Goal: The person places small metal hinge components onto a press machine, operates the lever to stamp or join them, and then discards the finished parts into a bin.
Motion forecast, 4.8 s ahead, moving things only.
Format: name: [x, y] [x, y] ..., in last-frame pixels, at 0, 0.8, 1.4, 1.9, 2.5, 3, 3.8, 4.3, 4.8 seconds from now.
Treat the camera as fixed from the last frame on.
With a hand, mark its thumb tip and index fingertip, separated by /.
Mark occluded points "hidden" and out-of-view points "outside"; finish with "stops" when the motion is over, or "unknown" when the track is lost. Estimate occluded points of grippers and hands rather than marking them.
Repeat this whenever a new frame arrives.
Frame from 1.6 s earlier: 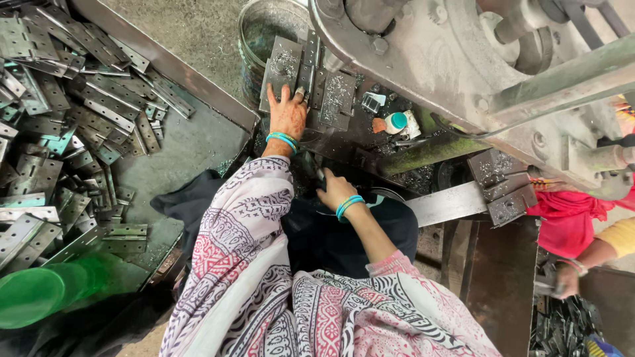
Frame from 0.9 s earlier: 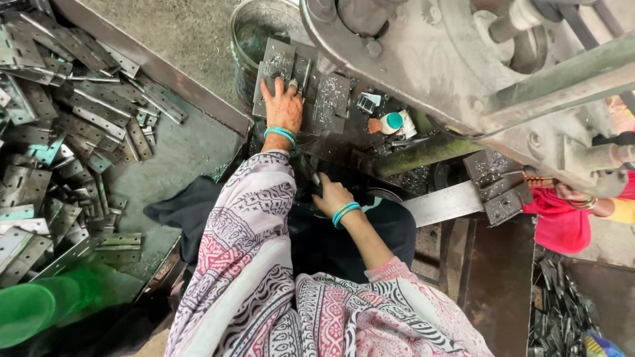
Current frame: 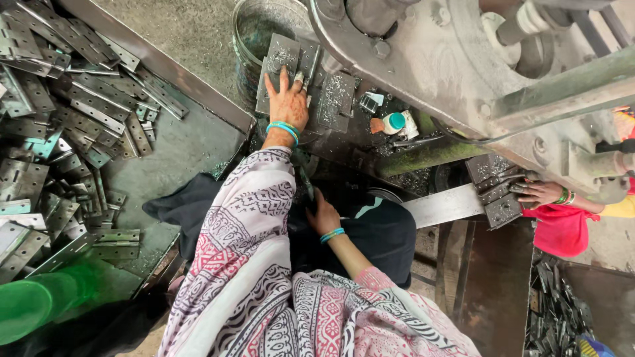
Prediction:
metal press lever handle: [308, 188] [315, 172] [318, 165] [318, 165] [307, 183] [311, 172] [309, 187] [314, 178] [316, 175]
perforated steel hinge: [309, 65] [296, 124] [329, 107] [307, 117] [298, 95] [303, 81] [305, 82] [308, 77] [308, 67]
left hand: [308, 97]/[303, 90] [299, 142]/[298, 134] [307, 111]/[301, 104] [303, 129]/[303, 109] [304, 116]/[296, 110] [304, 107]/[300, 102] [304, 114]/[300, 105] [310, 114]/[302, 102] [310, 107]/[302, 98]
right hand: [307, 210]/[317, 187] [319, 197]/[328, 174] [338, 128]/[349, 116] [320, 132]/[316, 113] [308, 211]/[317, 183] [314, 198]/[321, 176] [308, 208]/[317, 186] [316, 201]/[323, 179] [317, 199]/[326, 175]

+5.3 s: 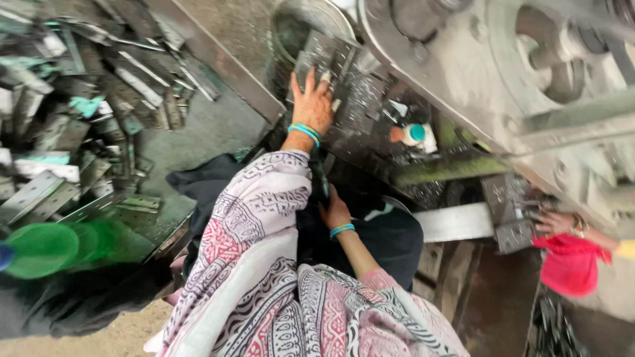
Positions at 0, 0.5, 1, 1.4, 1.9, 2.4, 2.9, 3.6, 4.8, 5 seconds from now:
metal press lever handle: [322, 184] [330, 168] [324, 168] [326, 169] [325, 172] [329, 174] [325, 171] [323, 171] [323, 167] [325, 165]
perforated steel hinge: hidden hidden hidden [125, 116] [131, 117] [221, 72] [336, 107] [330, 109] [333, 94] [333, 94]
left hand: [336, 104]/[328, 91] [192, 126]/[179, 110] [188, 136]/[175, 127] [185, 135]/[172, 125] [182, 132]/[167, 123] [225, 90]/[208, 74] [327, 131]/[323, 120] [320, 129]/[317, 122] [326, 118]/[321, 115] [325, 111]/[321, 111]
right hand: [319, 201]/[330, 181] [326, 187]/[333, 168] [320, 189]/[327, 168] [322, 190]/[329, 169] [322, 194]/[329, 172] [328, 193]/[337, 172] [324, 194]/[334, 170] [322, 194]/[332, 169] [320, 191]/[333, 165] [323, 189]/[333, 165]

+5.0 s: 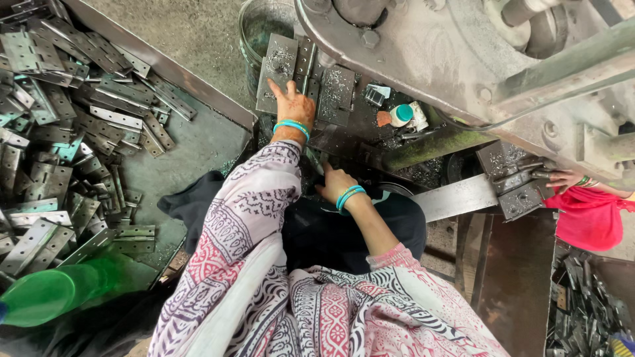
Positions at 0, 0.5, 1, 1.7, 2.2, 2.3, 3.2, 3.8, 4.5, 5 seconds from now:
metal press lever handle: [316, 164] [309, 182] [320, 170] [314, 171] [311, 173] [313, 174] [315, 161] [311, 169] [311, 171] [309, 179]
perforated steel hinge: [310, 91] [303, 91] [300, 104] [299, 95] [296, 92] [298, 94] [299, 90] [300, 72] [303, 59] [302, 62]
left hand: [305, 110]/[302, 110] [298, 110]/[297, 108] [299, 110]/[298, 110] [299, 108]/[297, 104] [300, 108]/[296, 101] [301, 105]/[296, 101] [299, 106]/[296, 100] [297, 100]/[295, 95] [299, 93]/[298, 86] [305, 91]/[297, 88]
right hand: [318, 189]/[325, 162] [311, 203]/[320, 179] [322, 190]/[330, 168] [318, 195]/[325, 170] [310, 199]/[320, 175] [314, 192]/[323, 169] [319, 189]/[325, 170] [314, 196]/[323, 173] [313, 197]/[321, 175] [309, 200]/[319, 176]

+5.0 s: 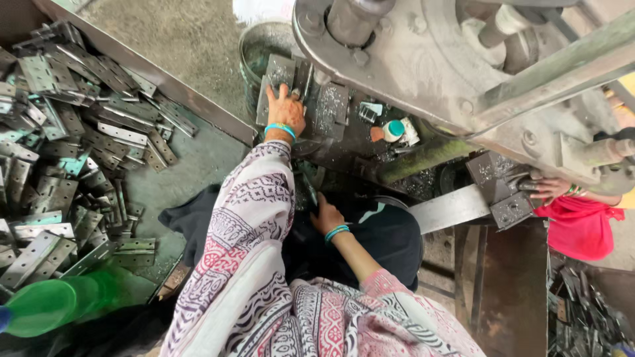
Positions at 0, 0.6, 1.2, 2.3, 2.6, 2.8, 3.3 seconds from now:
metal press lever handle: [310, 189] [317, 169] [317, 172] [316, 182] [311, 187] [318, 186] [314, 189]
perforated steel hinge: [302, 79] [297, 123] [319, 114] [299, 114] [295, 109] [302, 109] [304, 99]
left hand: [304, 106]/[297, 103] [299, 139]/[300, 129] [295, 119]/[290, 115] [297, 129]/[296, 123] [299, 125]/[296, 121] [300, 123]/[299, 119] [300, 119]/[299, 114]
right hand: [310, 210]/[319, 187] [320, 193]/[327, 170] [329, 135]/[337, 121] [319, 206]/[328, 179] [313, 213]/[323, 194] stops

